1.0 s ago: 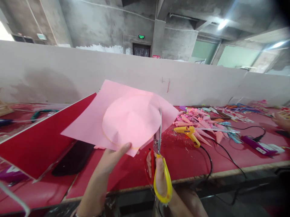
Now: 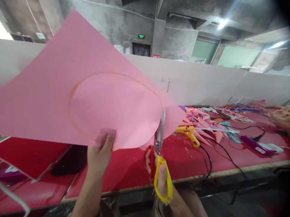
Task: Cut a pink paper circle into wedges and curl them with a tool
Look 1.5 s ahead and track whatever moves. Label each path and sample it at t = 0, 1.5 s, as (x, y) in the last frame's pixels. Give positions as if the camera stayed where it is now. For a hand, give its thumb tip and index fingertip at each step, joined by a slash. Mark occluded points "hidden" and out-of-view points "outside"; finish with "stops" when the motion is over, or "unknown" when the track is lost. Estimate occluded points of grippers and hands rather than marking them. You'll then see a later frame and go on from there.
pink paper sheet with drawn circle: (113, 108) (102, 109)
left hand: (113, 133)/(116, 134) (101, 135)/(103, 135)
right hand: (159, 165)/(147, 155) (156, 159)/(148, 159)

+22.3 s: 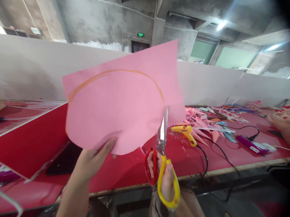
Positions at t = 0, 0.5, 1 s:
left hand: (113, 142)/(114, 153) (104, 134)/(106, 134) (105, 134)/(100, 150)

